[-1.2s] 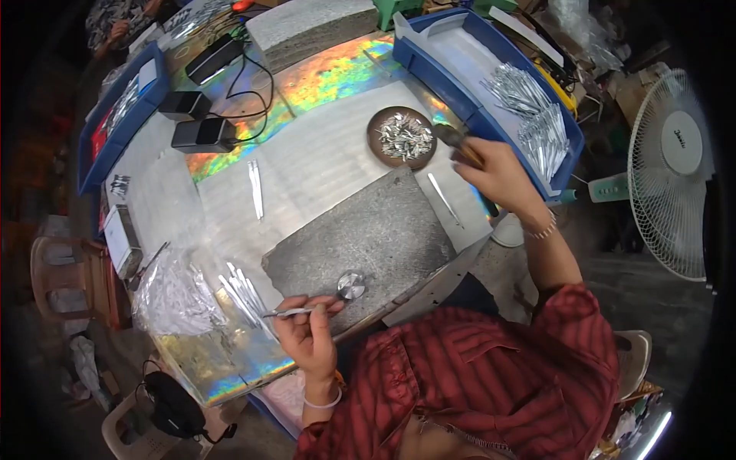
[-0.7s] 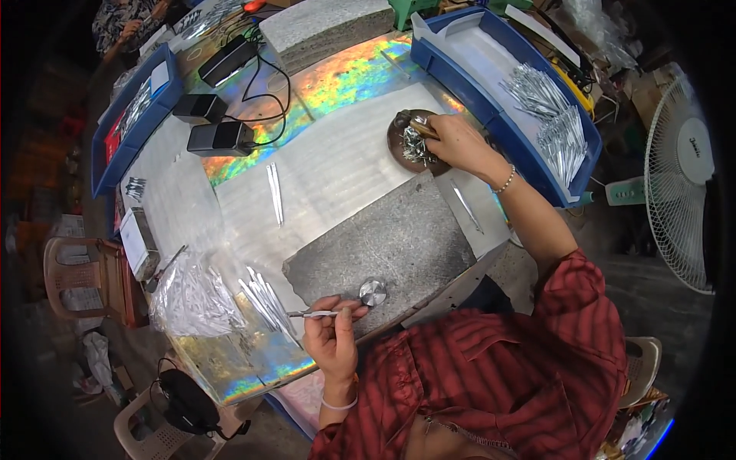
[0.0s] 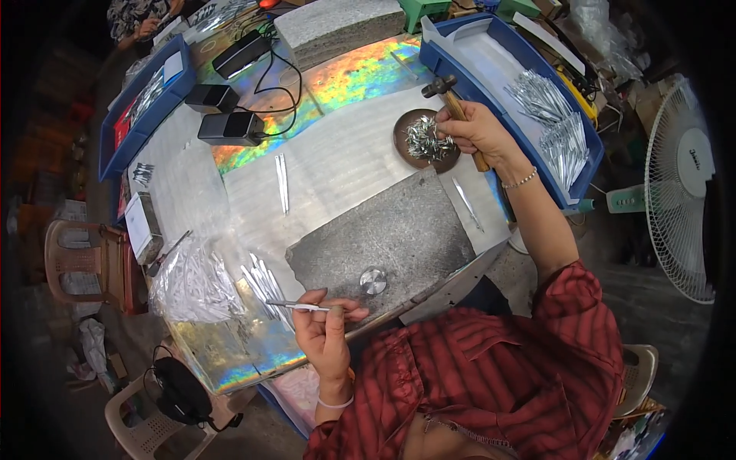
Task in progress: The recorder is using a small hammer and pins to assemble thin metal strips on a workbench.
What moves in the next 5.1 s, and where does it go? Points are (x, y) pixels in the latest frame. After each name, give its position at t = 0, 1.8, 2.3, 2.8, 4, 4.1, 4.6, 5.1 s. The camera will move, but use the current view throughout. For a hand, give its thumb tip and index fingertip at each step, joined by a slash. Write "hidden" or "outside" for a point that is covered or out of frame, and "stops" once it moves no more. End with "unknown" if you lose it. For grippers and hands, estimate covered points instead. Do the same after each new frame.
ball-peen hammer with wooden handle: (455, 110) (370, 279) (367, 278) (353, 275) (399, 276) (401, 276) (403, 260) (400, 254)
thin silver metal strip: (307, 306) hidden hidden hidden (326, 310) (328, 312) (311, 313) (312, 302)
small metal pin: (436, 127) hidden hidden hidden (375, 313) (375, 312) (354, 315) (358, 303)
right hand: (443, 127)/(443, 122) (363, 316)/(363, 312) (360, 316)/(360, 312) (374, 309)/(362, 288) (385, 310)/(380, 300) (385, 309)/(380, 299) (398, 288)/(392, 262) (397, 276)/(393, 250)

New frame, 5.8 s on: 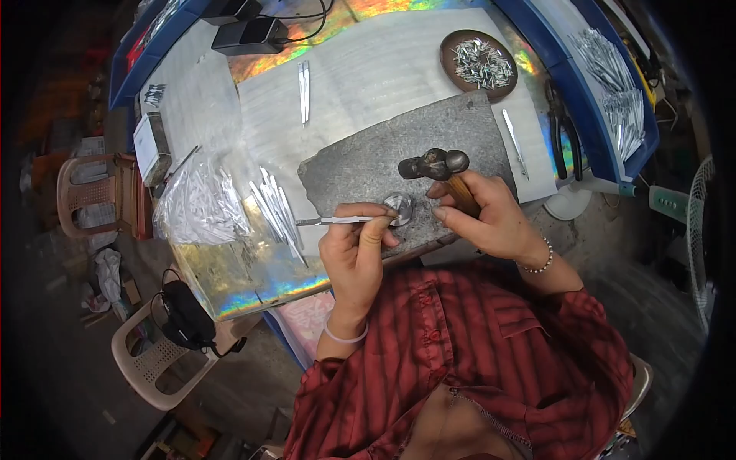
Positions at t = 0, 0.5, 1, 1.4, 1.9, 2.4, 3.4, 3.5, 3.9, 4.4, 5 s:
ball-peen hammer with wooden handle: (455, 187) (455, 189) (456, 190) (455, 192) (452, 190) (425, 290) (476, 282) (497, 310) (563, 427) (442, 165) (429, 169)
thin silver metal strip: (345, 220) (348, 228) (348, 225) (348, 223) (391, 250) (415, 235) (412, 223) (418, 218) (410, 226) (317, 231) (346, 205)
left hand: (383, 218)/(379, 213) (386, 221)/(383, 216) (386, 220)/(383, 214) (381, 218)/(381, 215) (396, 224)/(398, 220) (412, 240)/(410, 224) (406, 227)/(406, 218) (401, 226)/(407, 216) (398, 224)/(405, 219) (340, 236)/(362, 231) (380, 221)/(362, 190)
right hand: (443, 214)/(437, 192) (443, 217)/(438, 193) (444, 215)/(439, 193) (444, 215)/(438, 193) (443, 215)/(436, 191) (431, 281)/(405, 266) (510, 302)/(487, 264) (529, 312)/(524, 290) (533, 340)/(511, 309) (475, 197)/(458, 157) (516, 130)/(521, 113)

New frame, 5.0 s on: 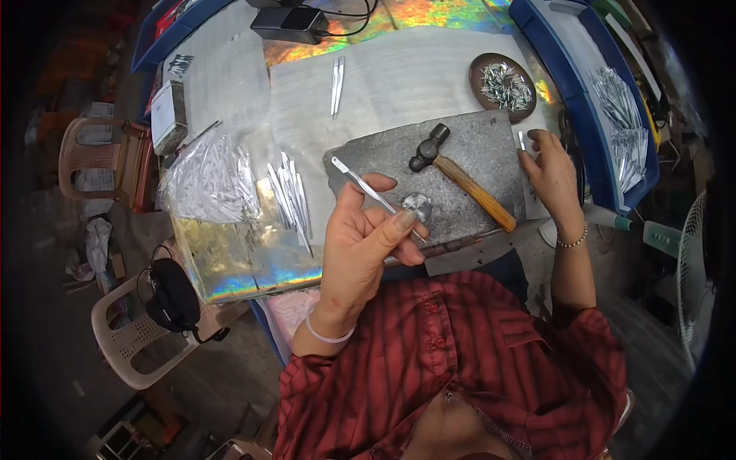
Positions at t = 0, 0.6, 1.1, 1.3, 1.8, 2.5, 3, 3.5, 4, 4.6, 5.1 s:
thin silver metal strip: (374, 194) (397, 202) (433, 226) (431, 232) (440, 238) (436, 240) (439, 243) (454, 255) (489, 275) (478, 276) (402, 240)
thin silver metal strip with fitted tip: (523, 149) (546, 187) (452, 233) (453, 227) (448, 237) (444, 240) (449, 242) (464, 249) (498, 268) (486, 267) (549, 188)
left hand: (406, 212)/(388, 183) (411, 219)/(412, 196) (430, 243)/(428, 217) (426, 248)/(422, 231) (434, 258)/(426, 248) (441, 230)/(437, 224) (445, 224)/(441, 222) (467, 240)/(461, 236) (499, 244)/(495, 253) (488, 245)/(484, 254) (405, 237)/(397, 221)
right hand: (528, 151)/(535, 137) (540, 178)/(539, 165) (455, 227)/(452, 217) (446, 240)/(448, 224) (441, 247)/(448, 235) (431, 195)/(448, 202) (439, 187)/(453, 200) (466, 205)/(476, 214) (507, 219)/(514, 235) (490, 219)/(500, 230) (553, 149)/(553, 158)

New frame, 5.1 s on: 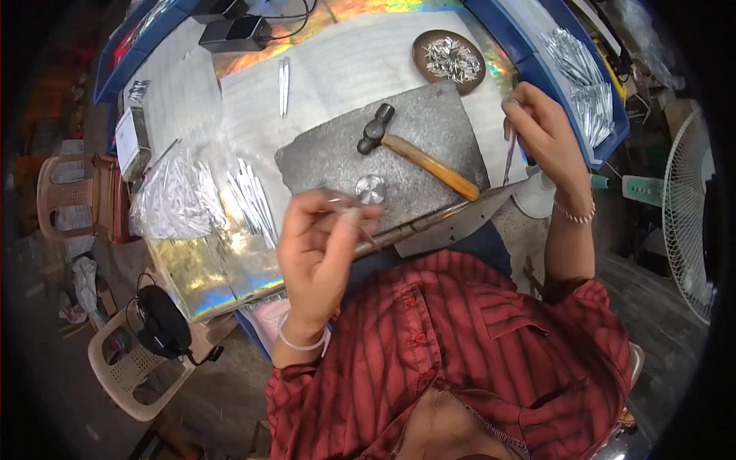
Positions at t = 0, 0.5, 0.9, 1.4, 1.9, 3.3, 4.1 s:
ball-peen hammer with wooden handle: (417, 158) (410, 152) (420, 149) (429, 163) (429, 168) (530, 263) (411, 140)
thin silver metal strip: (357, 221) (331, 210) (325, 198) (333, 201) (329, 198) (399, 201) (293, 193)
thin silver metal strip with fitted tip: (511, 149) (495, 118) stops
left hand: (359, 218)/(348, 203) (346, 212)/(342, 206) (361, 200)/(360, 192) (363, 201)/(360, 193) (360, 196)/(359, 194) (381, 206)/(388, 193) (320, 199)/(332, 193)
right hand: (507, 109)/(509, 118) (443, 162)/(442, 139) (437, 170)/(432, 144) (434, 184)/(433, 159) (436, 191)/(434, 163) (502, 269)/(492, 223) (437, 166)/(421, 131)

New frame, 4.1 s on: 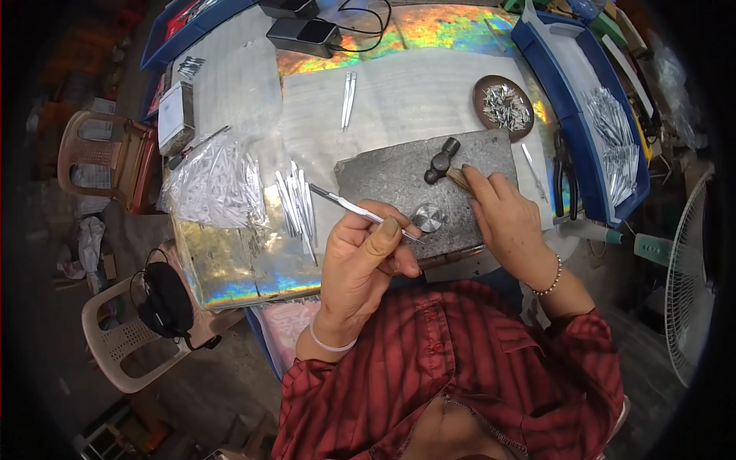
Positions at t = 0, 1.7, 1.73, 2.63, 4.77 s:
thin silver metal strip: (362, 213) (450, 231) (449, 231) (446, 268) (449, 249)
thin silver metal strip with fitted tip: (534, 170) (462, 227) (461, 227) (452, 266) (531, 185)
left hand: (388, 223)/(397, 219) (438, 250)/(440, 239) (440, 250)/(441, 240) (446, 264)/(444, 264) (433, 262)/(423, 258)
right hand: (480, 207)/(473, 173) (453, 235)/(454, 224) (452, 235)/(454, 224) (452, 244)/(469, 247) (462, 245)/(453, 237)

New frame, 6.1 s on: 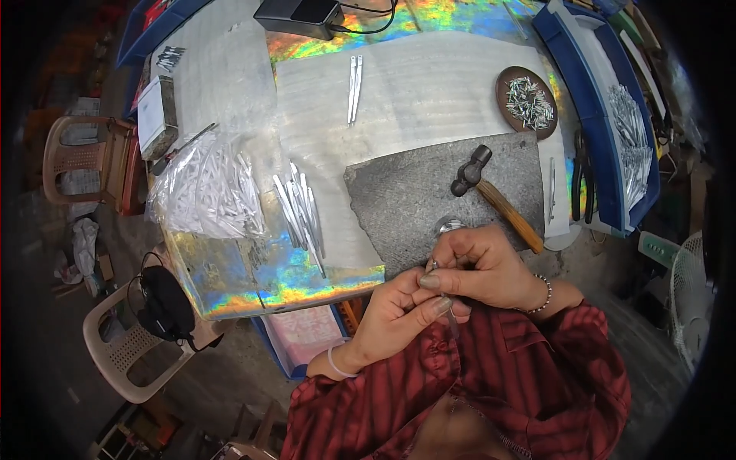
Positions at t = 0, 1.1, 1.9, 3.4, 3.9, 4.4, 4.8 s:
ball-peen hammer with wooden handle: (497, 200) (497, 200) (497, 200) (490, 191) (515, 191) (567, 105) (535, 92)
thin silver metal strip: (445, 301) (455, 320) (338, 168) (360, 88) stops
thin silver metal strip: hidden hidden hidden (274, 202) (251, 179) (344, 271) (391, 260)
left hand: (439, 303)/(448, 288) (451, 321)/(455, 306) (312, 144)/(324, 137) (282, 211)/(270, 195) (280, 215)/(260, 194) (344, 272)/(325, 254) (394, 256)/(396, 243)
right hand: (432, 284)/(439, 281) (444, 297)/(447, 297) (454, 264)/(456, 232) (505, 214)/(500, 179) (516, 203)/(515, 177) (560, 119)/(560, 109) (526, 104)/(523, 89)

